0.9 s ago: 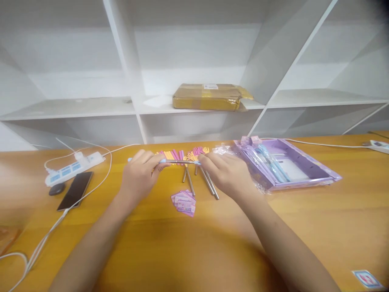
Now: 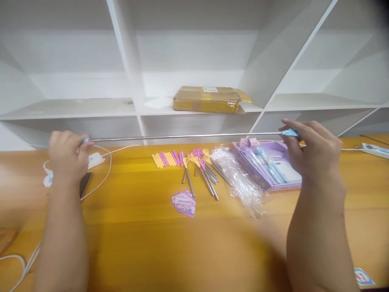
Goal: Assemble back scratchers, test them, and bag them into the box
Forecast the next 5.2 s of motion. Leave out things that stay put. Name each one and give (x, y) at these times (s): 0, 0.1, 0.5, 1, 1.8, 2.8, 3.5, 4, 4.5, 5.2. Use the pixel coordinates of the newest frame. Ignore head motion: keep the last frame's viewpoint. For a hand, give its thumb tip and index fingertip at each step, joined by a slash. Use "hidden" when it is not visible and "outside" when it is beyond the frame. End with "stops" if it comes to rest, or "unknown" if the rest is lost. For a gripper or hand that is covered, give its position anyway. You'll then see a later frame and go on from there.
blue telescopic back scratcher: (179, 136) (179, 136) (180, 135) (183, 134) (192, 134) (176, 157) (175, 167) (175, 163) (180, 138) (190, 134)
left hand: (95, 140)/(90, 144) (95, 141)/(91, 144) (99, 140)/(93, 143) (99, 139)/(92, 144) (101, 140)/(97, 143) (166, 161)/(159, 161) (174, 168)/(172, 167) (169, 165)/(166, 162) unknown
right hand: (285, 134)/(281, 121) (287, 133)/(284, 120) (293, 134)/(284, 127) (306, 133)/(295, 135) (301, 133)/(301, 127) (232, 151)/(227, 149) (199, 169)/(209, 175) (206, 166)/(212, 167) (300, 134)/(288, 132) (322, 125)/(315, 138)

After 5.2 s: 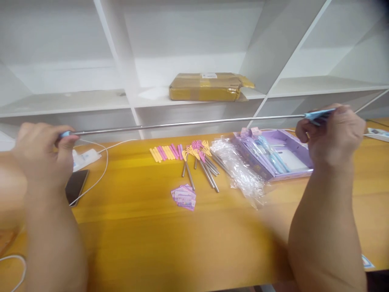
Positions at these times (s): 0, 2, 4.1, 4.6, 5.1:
blue telescopic back scratcher: (185, 124) (208, 129) (173, 158) (168, 157) (173, 161)
left hand: (78, 133)/(76, 136) (101, 141)/(85, 133) (160, 170)/(172, 167) (168, 170)/(168, 172) (172, 174)/(171, 177)
right hand: (336, 106)/(325, 122) outside/(360, 117) (235, 161)/(242, 163) (238, 156)/(241, 156) (249, 153)/(249, 145)

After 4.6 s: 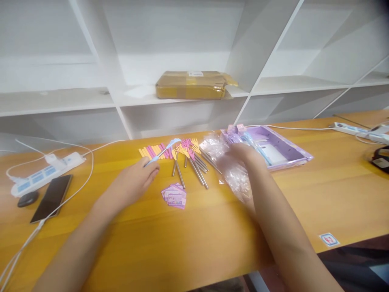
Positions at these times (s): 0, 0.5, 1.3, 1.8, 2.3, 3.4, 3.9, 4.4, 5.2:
blue telescopic back scratcher: (156, 158) (161, 161) (168, 162) (180, 179) (191, 153) (181, 190) (183, 181) (187, 175) (166, 166)
clear plastic sleeve bag: hidden (232, 159) (226, 122) (178, 159) (164, 150) (98, 130) (94, 121) (96, 136) (83, 135)
left hand: (155, 171)/(157, 173) (160, 175)/(159, 178) (173, 178)/(175, 177) (186, 186)/(188, 193) (180, 178)/(183, 183) (137, 156)/(139, 164) (146, 159)/(148, 162) (151, 167)/(153, 166) (147, 161)/(147, 164)
right hand: (225, 154)/(228, 153) (235, 150)/(235, 142) (214, 137)/(213, 145) (189, 157)/(208, 181) (193, 137)/(191, 151) (166, 185)/(165, 203) (167, 178)/(160, 170) (174, 174)/(165, 160) (173, 165)/(170, 159)

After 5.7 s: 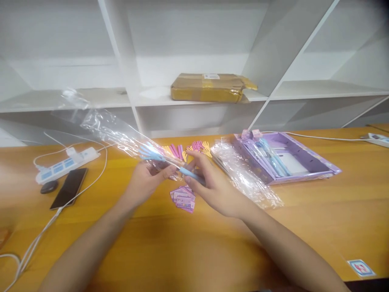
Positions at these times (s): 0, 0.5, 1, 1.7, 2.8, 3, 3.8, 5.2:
blue telescopic back scratcher: (174, 165) (160, 156) (155, 155) (147, 155) (168, 148) (170, 148) (171, 149) (180, 175)
clear plastic sleeve bag: (119, 135) (118, 141) (123, 144) (132, 148) (166, 146) (168, 145) (169, 145) (180, 172)
left hand: (175, 167)/(175, 165) (169, 159)/(173, 162) (158, 150)/(164, 155) (176, 170)/(181, 174) (178, 172)/(183, 166) (185, 190)/(186, 166) (182, 188)/(187, 173) (178, 196)/(194, 178)
right hand: (186, 177)/(185, 154) (192, 171)/(186, 161) (198, 169)/(185, 156) (184, 180)/(181, 159) (183, 185)/(186, 187) (182, 183)/(189, 182) (179, 182)/(193, 189) (189, 196)/(192, 208)

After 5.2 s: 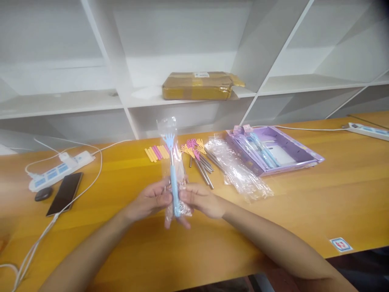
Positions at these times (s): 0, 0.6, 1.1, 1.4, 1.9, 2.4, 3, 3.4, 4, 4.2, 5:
blue telescopic back scratcher: (173, 173) (162, 223) (160, 221) (163, 222) (168, 232) (169, 240) (171, 231) (171, 237) (169, 232) stops
clear plastic sleeve bag: (173, 170) (163, 220) (161, 219) (165, 221) (170, 232) (171, 238) (173, 231) stops
small purple label card: hidden hidden hidden hidden (178, 192) (163, 196) (167, 173) (167, 172) (167, 174) stops
left hand: (172, 193)/(187, 175) (149, 187)/(152, 184) (153, 178)/(147, 173) (155, 180)/(149, 175) (158, 182)/(156, 180) (158, 183)/(157, 182) (160, 191)/(163, 186) (158, 189)/(164, 179) (152, 185)/(162, 175) (150, 185)/(162, 177) (152, 182)/(163, 177)
right hand: (181, 193)/(186, 204) (170, 252)/(172, 261) (181, 210)/(182, 215) (181, 204)/(185, 195) (182, 197)/(190, 198) (169, 196)/(163, 196) (168, 174)/(171, 173) (168, 174)/(171, 175) (171, 176)/(168, 172) (171, 177)/(169, 177) (173, 174)/(170, 174)

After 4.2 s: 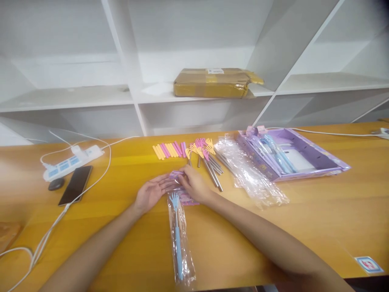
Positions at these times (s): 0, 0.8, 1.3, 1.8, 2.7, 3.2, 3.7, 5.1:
small purple label card: (176, 176) (176, 175) (174, 178) (175, 180) (172, 185) stops
left hand: (158, 183)/(171, 176) (160, 180)/(172, 175) (157, 176)/(171, 175) (159, 179)/(172, 176) (160, 180)/(171, 174) (162, 182)/(170, 173) (161, 182)/(171, 173) (172, 188)/(173, 180)

